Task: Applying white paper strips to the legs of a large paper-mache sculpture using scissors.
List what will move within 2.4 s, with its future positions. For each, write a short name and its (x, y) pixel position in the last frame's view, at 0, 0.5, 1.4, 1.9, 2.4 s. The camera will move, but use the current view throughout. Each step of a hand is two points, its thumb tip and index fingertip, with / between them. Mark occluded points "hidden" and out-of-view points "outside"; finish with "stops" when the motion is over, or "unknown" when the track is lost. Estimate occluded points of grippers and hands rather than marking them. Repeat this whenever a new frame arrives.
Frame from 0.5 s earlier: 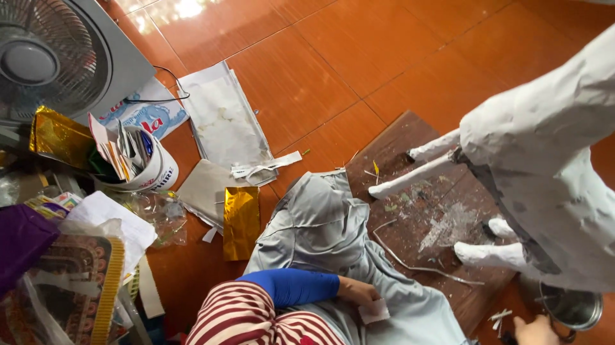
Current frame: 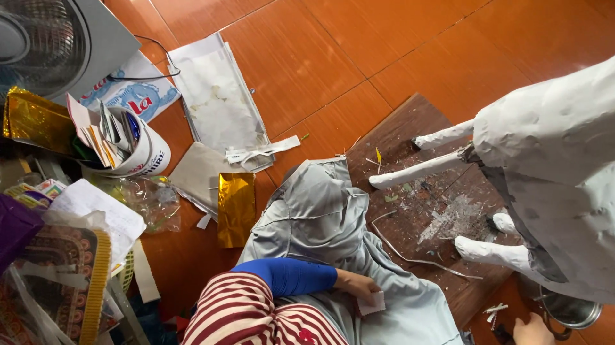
small white paper piece: (371, 303) (373, 296) (385, 291) (394, 288) (397, 224)
left hand: (375, 307)/(379, 306) (376, 300)/(379, 301) (388, 291)/(390, 296) (398, 287)/(403, 288) (399, 217)/(404, 217)
right hand: (520, 318)/(540, 316) (532, 303)/(556, 304) (574, 282)/(577, 281) (535, 309)/(533, 303) unknown

